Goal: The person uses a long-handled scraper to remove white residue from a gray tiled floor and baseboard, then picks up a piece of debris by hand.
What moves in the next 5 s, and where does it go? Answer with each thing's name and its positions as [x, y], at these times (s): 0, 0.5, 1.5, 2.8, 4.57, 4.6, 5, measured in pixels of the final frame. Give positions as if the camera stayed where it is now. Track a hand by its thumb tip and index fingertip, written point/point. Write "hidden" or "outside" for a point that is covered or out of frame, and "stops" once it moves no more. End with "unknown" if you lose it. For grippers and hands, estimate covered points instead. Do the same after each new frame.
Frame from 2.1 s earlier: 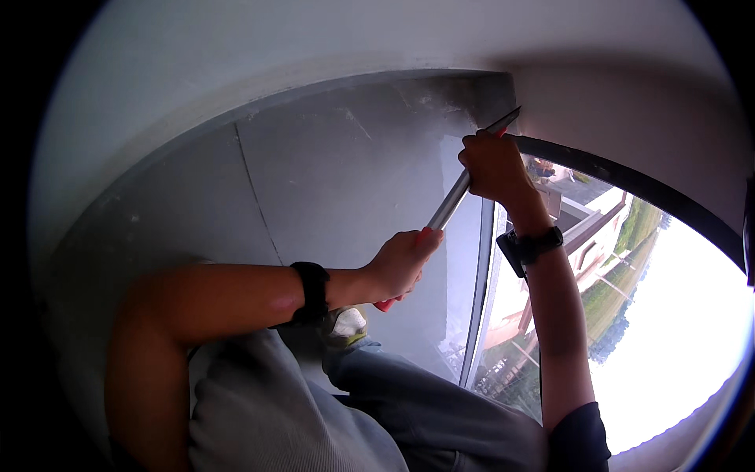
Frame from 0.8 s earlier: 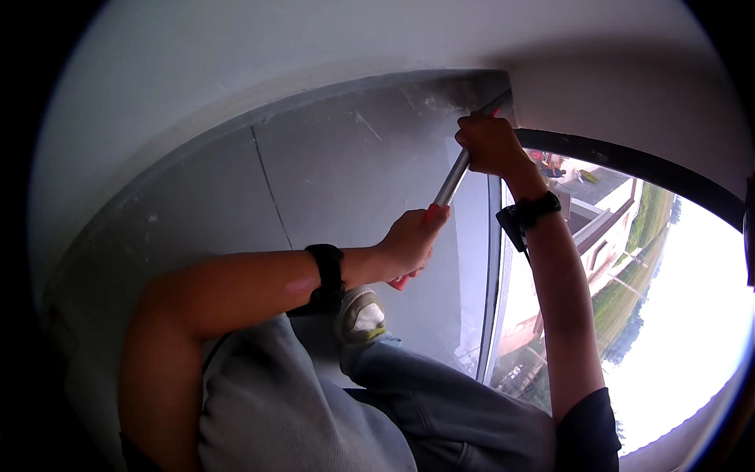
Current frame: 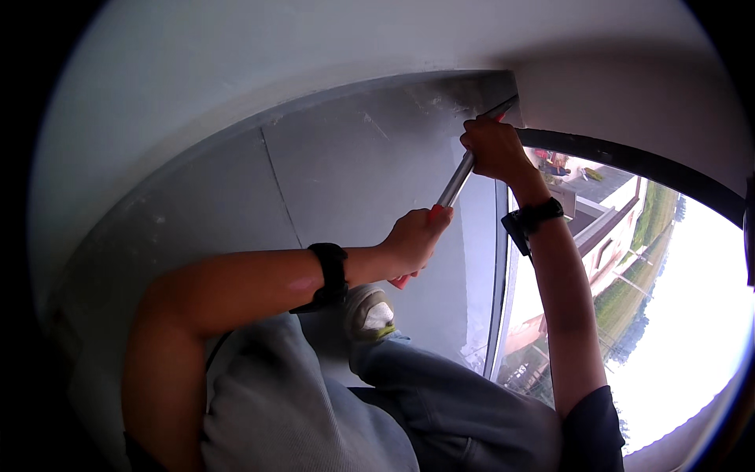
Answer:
long-handled scraper with red grip: [455, 184] [451, 199] [451, 201] [446, 204] stops
left hand: [454, 210]/[430, 236] [447, 225]/[419, 247] [444, 227]/[424, 250] [429, 230]/[408, 236] [441, 236]/[420, 259] stops
right hand: [478, 150]/[476, 147] [475, 165]/[473, 162] [472, 164]/[472, 165] [465, 177]/[468, 168] [454, 168]/[457, 171] stops

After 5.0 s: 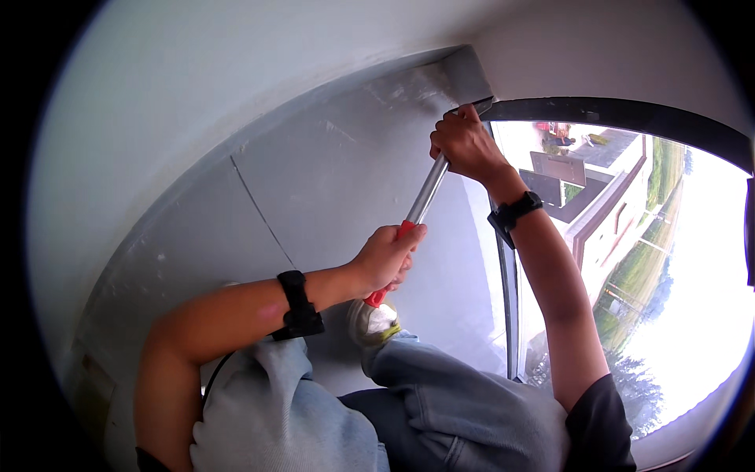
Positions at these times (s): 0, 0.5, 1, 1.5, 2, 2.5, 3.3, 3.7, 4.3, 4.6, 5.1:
long-handled scraper with red grip: [428, 191] [424, 185] [425, 186] [424, 188] [422, 170] [422, 181] [406, 173] [281, 204] [297, 189] [239, 246] [185, 340]
left hand: [425, 226]/[406, 252] [423, 217]/[405, 244] [421, 219]/[402, 247] [421, 218]/[400, 246] [420, 202]/[401, 232] [422, 211]/[403, 238] [399, 207]/[382, 231] [267, 272]/[252, 262] [296, 256]/[280, 245] [242, 310]/[232, 302] [212, 397]/[203, 385]
right hand: [439, 148]/[442, 151] [437, 144]/[438, 146] [438, 144]/[437, 147] [439, 144]/[438, 148] [437, 129]/[436, 133] [437, 140]/[435, 141] [424, 131]/[428, 134] [305, 167]/[302, 168] [309, 150]/[305, 150] [251, 207]/[237, 208] [194, 287]/[181, 298]

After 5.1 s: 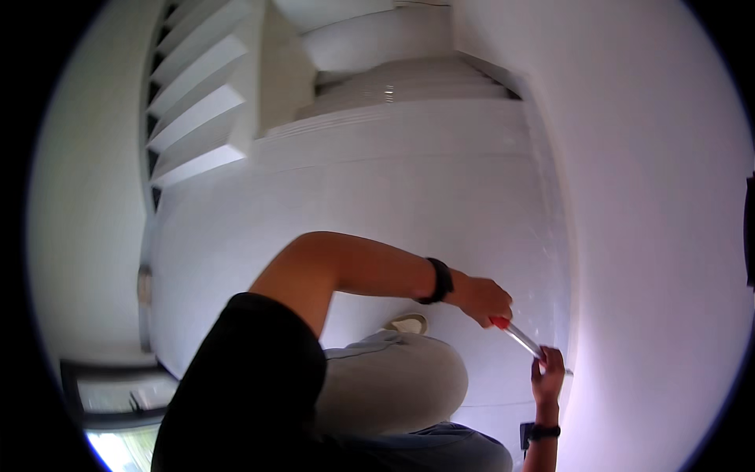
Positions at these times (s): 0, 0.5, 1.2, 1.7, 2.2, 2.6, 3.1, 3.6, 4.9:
long-handled scraper with red grip: [526, 342] [342, 399] [75, 288] [78, 240] [94, 268] [115, 321] [147, 358] stops
left hand: [486, 325]/[494, 322] [258, 417]/[265, 399] [65, 311]/[71, 312] [67, 258]/[73, 268] [91, 277]/[94, 284] [114, 322]/[114, 325] [147, 355]/[148, 352] [146, 357]/[147, 354] [141, 353]/[142, 352]
right hand: [537, 359]/[538, 349] [419, 390]/[411, 382] [84, 261]/[84, 257] [87, 220]/[87, 222] [95, 252]/[95, 254] [114, 316]/[114, 318] [147, 359]/[146, 360] stops

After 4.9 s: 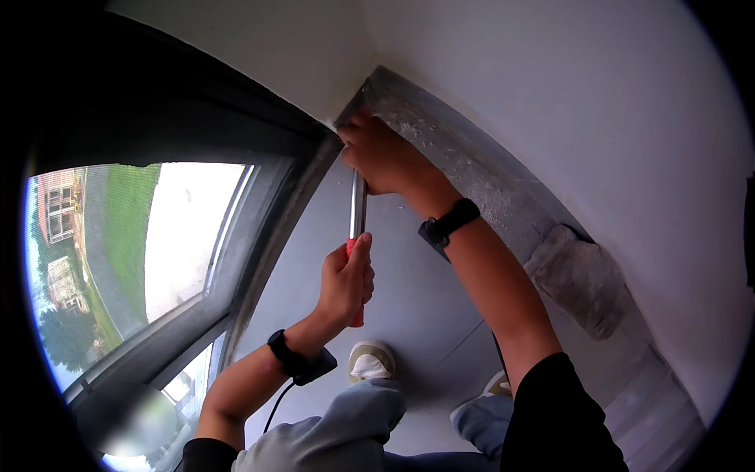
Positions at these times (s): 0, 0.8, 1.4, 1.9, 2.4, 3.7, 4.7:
long-handled scraper with red grip: [357, 212] [387, 277] [517, 291] [520, 286] [522, 283] [520, 275] [502, 240]
left hand: [369, 231]/[365, 260] [372, 293]/[367, 335] [511, 327]/[506, 343] [521, 318]/[516, 332] [521, 314]/[516, 330] [518, 307]/[512, 329] [506, 274]/[508, 297]
right hand: [366, 166]/[361, 159] [401, 235]/[405, 231] [521, 248]/[525, 251] [527, 240]/[532, 243] [527, 237]/[532, 242] [522, 232]/[526, 234] [499, 196]/[501, 199]

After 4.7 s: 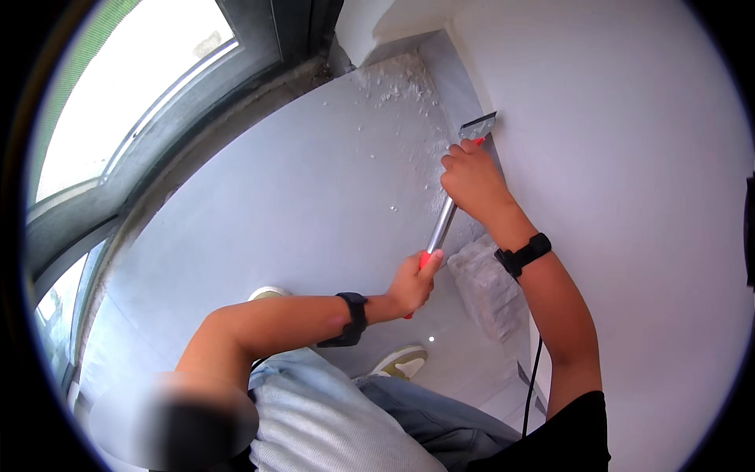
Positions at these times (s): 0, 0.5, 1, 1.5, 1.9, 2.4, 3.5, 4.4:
long-handled scraper with red grip: [446, 216] [438, 179] [431, 173] [424, 177] [417, 175] [414, 150] [405, 166] [214, 233]
left hand: [440, 249]/[433, 274] [435, 215]/[426, 245] [427, 206]/[418, 237] [420, 205]/[408, 238] [413, 200]/[400, 233] [414, 179]/[403, 214] [401, 192]/[387, 220] [199, 280]/[205, 297]
right hand: [457, 175]/[457, 179] [447, 139]/[446, 141] [442, 128]/[441, 135] [437, 128]/[438, 133] [434, 128]/[433, 133] [430, 104]/[429, 109] [425, 118]/[422, 120] [243, 188]/[238, 188]

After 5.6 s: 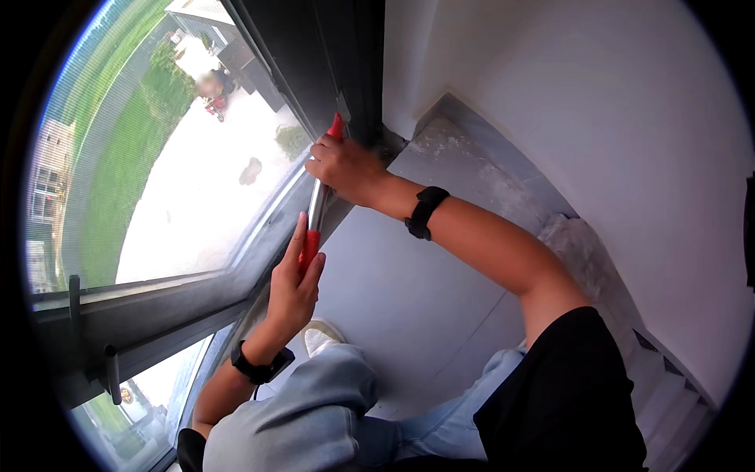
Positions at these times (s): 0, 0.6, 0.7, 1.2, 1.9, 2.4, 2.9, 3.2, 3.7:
long-handled scraper with red grip: [319, 196] [346, 194] [339, 203] [345, 197] [343, 188] [338, 166] [347, 166] [344, 178] [350, 184]
left hand: [321, 256]/[303, 211] [362, 251]/[337, 210] [362, 255]/[335, 216] [362, 251]/[338, 209] [357, 248]/[332, 203] [346, 227]/[326, 180] [355, 226]/[336, 182] [352, 236]/[332, 191] [355, 238]/[338, 194]
right hand: [326, 170]/[322, 171] [337, 169]/[335, 170] [337, 170]/[333, 173] [347, 169]/[347, 169] [343, 158]/[345, 162] [346, 141]/[346, 143] [347, 145]/[349, 147] [346, 153]/[346, 156] [359, 161]/[357, 163]

